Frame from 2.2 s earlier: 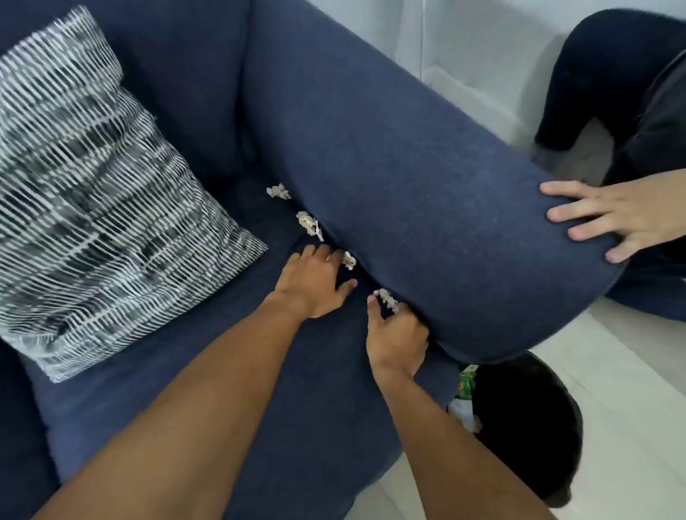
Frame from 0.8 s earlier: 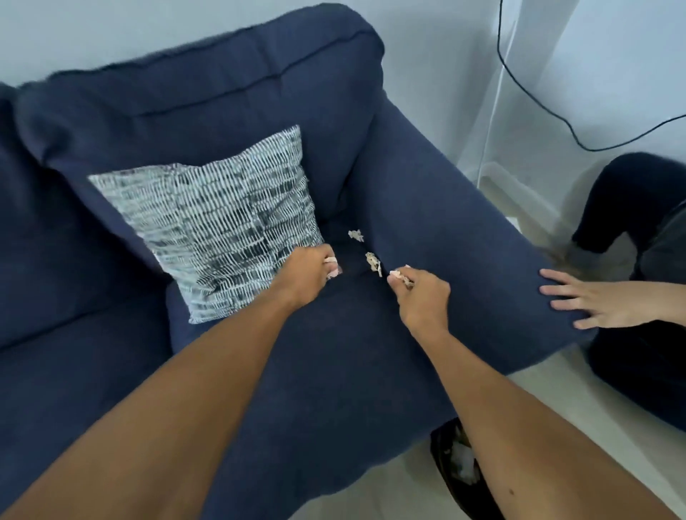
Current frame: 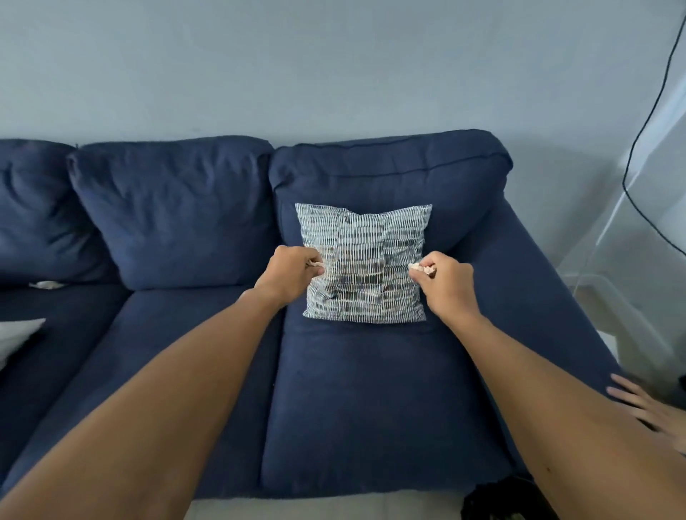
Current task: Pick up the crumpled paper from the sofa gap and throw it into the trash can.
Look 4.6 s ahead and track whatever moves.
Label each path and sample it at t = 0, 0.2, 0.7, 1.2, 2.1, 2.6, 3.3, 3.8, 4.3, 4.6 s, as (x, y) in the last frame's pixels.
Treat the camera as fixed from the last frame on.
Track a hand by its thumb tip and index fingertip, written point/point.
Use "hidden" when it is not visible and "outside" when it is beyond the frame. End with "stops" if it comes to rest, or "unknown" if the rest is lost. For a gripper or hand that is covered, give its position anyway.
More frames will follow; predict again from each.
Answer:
crumpled paper scrap: (421, 268) (413, 273) (432, 318) (465, 394) outside outside outside stops
crumpled paper scrap: (315, 264) (301, 275) (323, 322) (358, 371) (483, 470) (491, 486) outside stops
left hand: (319, 269)/(316, 272) (303, 283)/(302, 287) (323, 335)/(322, 339) (364, 389)/(364, 394) (513, 506)/(512, 510) outside outside/(548, 514) outside/(536, 480) (539, 433)/(531, 387) (486, 353)/(477, 312)
right hand: (411, 267)/(419, 271) (402, 277)/(406, 277) (420, 331)/(425, 331) (459, 413)/(463, 416) outside outside outside outside (599, 458)/(625, 433) (557, 372)/(583, 345)

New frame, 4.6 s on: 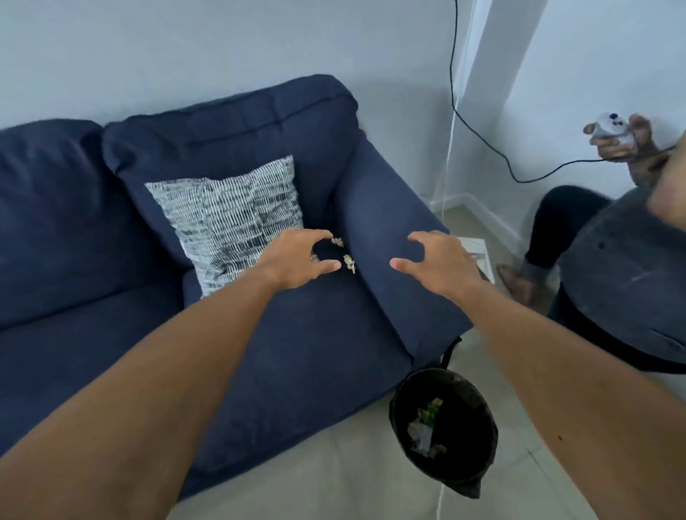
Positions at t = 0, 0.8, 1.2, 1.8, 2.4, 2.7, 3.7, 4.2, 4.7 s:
crumpled paper scrap: (349, 263) (349, 263) (349, 263) (349, 263) (349, 263) (349, 263) (345, 263) (347, 243) (352, 215)
crumpled paper scrap: (338, 241) (338, 241) (338, 241) (338, 241) (338, 241) (338, 241) (330, 244) (310, 232) (299, 212)
left hand: (339, 265)/(329, 235) (177, 211)/(163, 173) (206, 204)/(192, 173) (281, 224)/(272, 204) (325, 244)/(324, 230) (333, 247)/(332, 234) (332, 245)/(329, 248) (314, 234)/(310, 242) (306, 215)/(299, 223)
right hand: (393, 261)/(412, 235) (241, 200)/(271, 157) (262, 199)/(286, 160) (314, 231)/(329, 209) (339, 255)/(352, 255) (341, 260)/(352, 261) (343, 259)/(347, 264) (344, 240)/(350, 249) (348, 214)/(357, 225)

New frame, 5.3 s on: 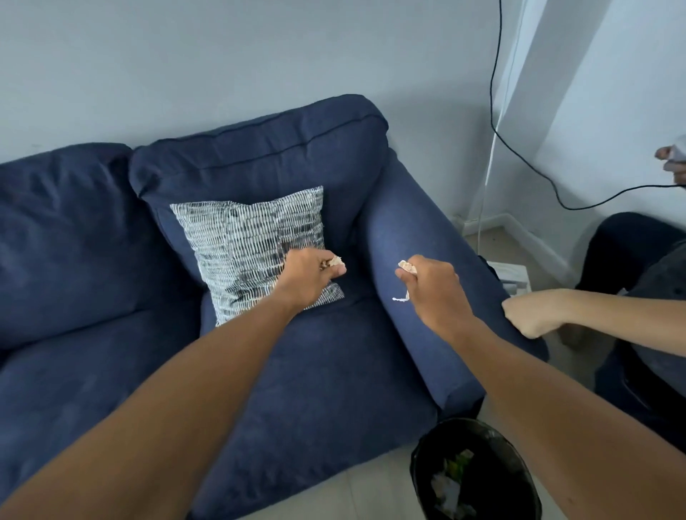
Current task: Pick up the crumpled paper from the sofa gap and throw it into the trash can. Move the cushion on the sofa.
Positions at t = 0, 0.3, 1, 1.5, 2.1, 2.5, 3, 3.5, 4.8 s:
crumpled paper scrap: (407, 268) (403, 297) (455, 403) (512, 477) (491, 494) hidden hidden hidden hidden
crumpled paper scrap: (334, 262) (324, 293) (383, 385) (447, 443) (456, 450) (464, 455) hidden hidden hidden
left hand: (342, 267)/(332, 276) (333, 297)/(322, 308) (388, 391)/(378, 396) (452, 451)/(443, 452) (462, 460)/(453, 458) (473, 474)/(469, 448) (466, 455)/(457, 412) (400, 396)/(390, 361) (210, 318)/(190, 294)
right hand: (404, 267)/(418, 286) (401, 296)/(416, 315) (449, 402)/(458, 407) (504, 477)/(514, 481) (501, 485)/(522, 468) (503, 478)/(522, 464) (496, 459)/(513, 445) (428, 403)/(451, 383) (273, 301)/(299, 271)

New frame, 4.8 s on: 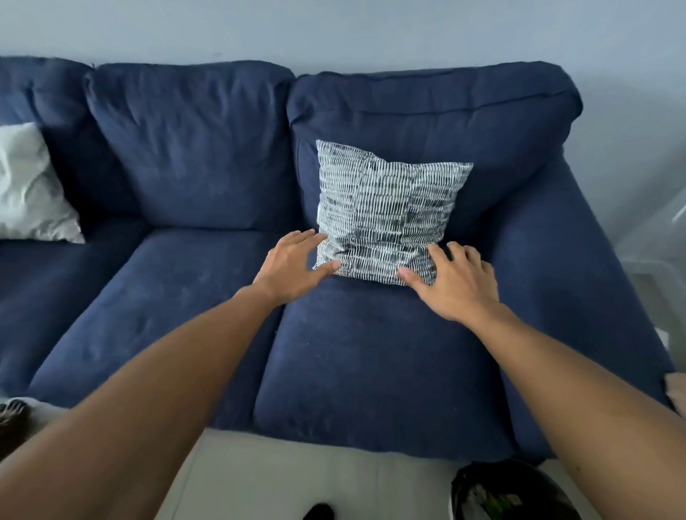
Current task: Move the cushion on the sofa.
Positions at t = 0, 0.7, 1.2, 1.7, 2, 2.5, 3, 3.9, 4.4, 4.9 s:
black and white patterned cushion: (384, 214) (384, 214) (384, 211) (385, 216) (387, 222) (382, 246) (378, 294) (378, 348) (378, 350) (374, 357)
left hand: (337, 263)/(322, 233) (352, 239)/(332, 212) (355, 229)/(325, 208) (354, 217)/(321, 208) (353, 214)/(330, 208) (344, 223)/(326, 219) (338, 270)/(319, 264) (336, 325)/(307, 325) (335, 304)/(306, 291) (330, 239)/(307, 220)
right hand: (404, 270)/(433, 247) (404, 249)/(433, 235) (405, 236)/(442, 229) (404, 228)/(446, 227) (407, 224)/(439, 228) (409, 230)/(429, 237) (407, 276)/(428, 283) (411, 325)/(448, 332) (411, 311)/(446, 308) (399, 235)/(429, 227)

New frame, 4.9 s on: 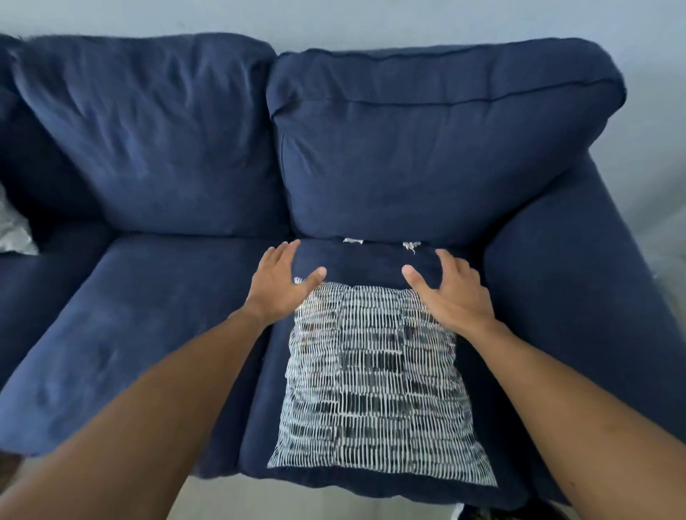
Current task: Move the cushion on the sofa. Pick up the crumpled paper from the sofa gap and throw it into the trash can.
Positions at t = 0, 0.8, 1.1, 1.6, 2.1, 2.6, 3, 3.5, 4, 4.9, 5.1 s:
crumpled paper scrap: (353, 241) (353, 241) (353, 241) (353, 241) (353, 241) (349, 241) (355, 241) (346, 232) (325, 218) (332, 314) (355, 346)
crumpled paper scrap: (412, 247) (412, 247) (412, 247) (412, 247) (412, 247) (413, 245) (414, 242) (424, 234) (422, 225) (432, 331) (452, 376)
left hand: (322, 268)/(293, 240) (337, 216)/(311, 186) (342, 223)/(320, 196) (358, 244)/(340, 234) (367, 238)/(349, 237) (359, 235)/(345, 242) (362, 241)/(354, 253) (353, 235)/(349, 240) (335, 223)/(332, 229) (343, 319)/(336, 324) (364, 352)/(350, 361)
right hand: (407, 267)/(440, 249) (405, 211)/(441, 189) (404, 229)/(439, 211) (406, 250)/(431, 242) (400, 247)/(418, 248) (405, 241)/(411, 248) (407, 242)/(417, 255) (416, 235)/(430, 250) (411, 223)/(429, 246) (417, 329)/(432, 352) (435, 372)/(452, 400)

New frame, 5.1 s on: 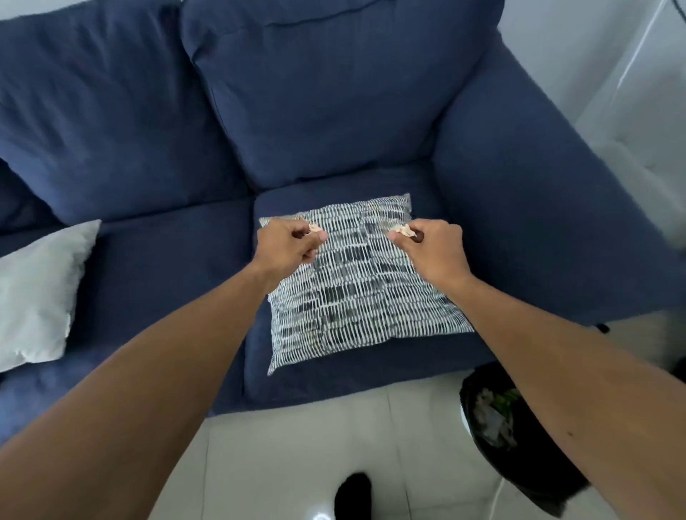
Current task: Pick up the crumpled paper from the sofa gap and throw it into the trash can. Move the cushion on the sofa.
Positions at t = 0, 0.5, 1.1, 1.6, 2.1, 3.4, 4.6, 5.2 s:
crumpled paper scrap: (314, 228) (422, 286) (586, 361) (586, 378) (557, 364) hidden hidden hidden
crumpled paper scrap: (404, 229) (511, 327) outside (666, 443) (588, 421) hidden hidden hidden
left hand: (324, 234)/(315, 248) (425, 294)/(409, 301) (584, 370)/(571, 367) (581, 387)/(572, 382) (554, 372)/(543, 369) (585, 381)/(553, 328) (288, 243)/(265, 216) (287, 243)/(259, 222)
right hand: (390, 232)/(409, 252) (486, 318)/(504, 344) (641, 416)/(645, 438) (624, 425)/(628, 444) (572, 415)/(605, 409) (622, 387)/(636, 378) (355, 222)/(383, 201) (354, 220)/(383, 197)

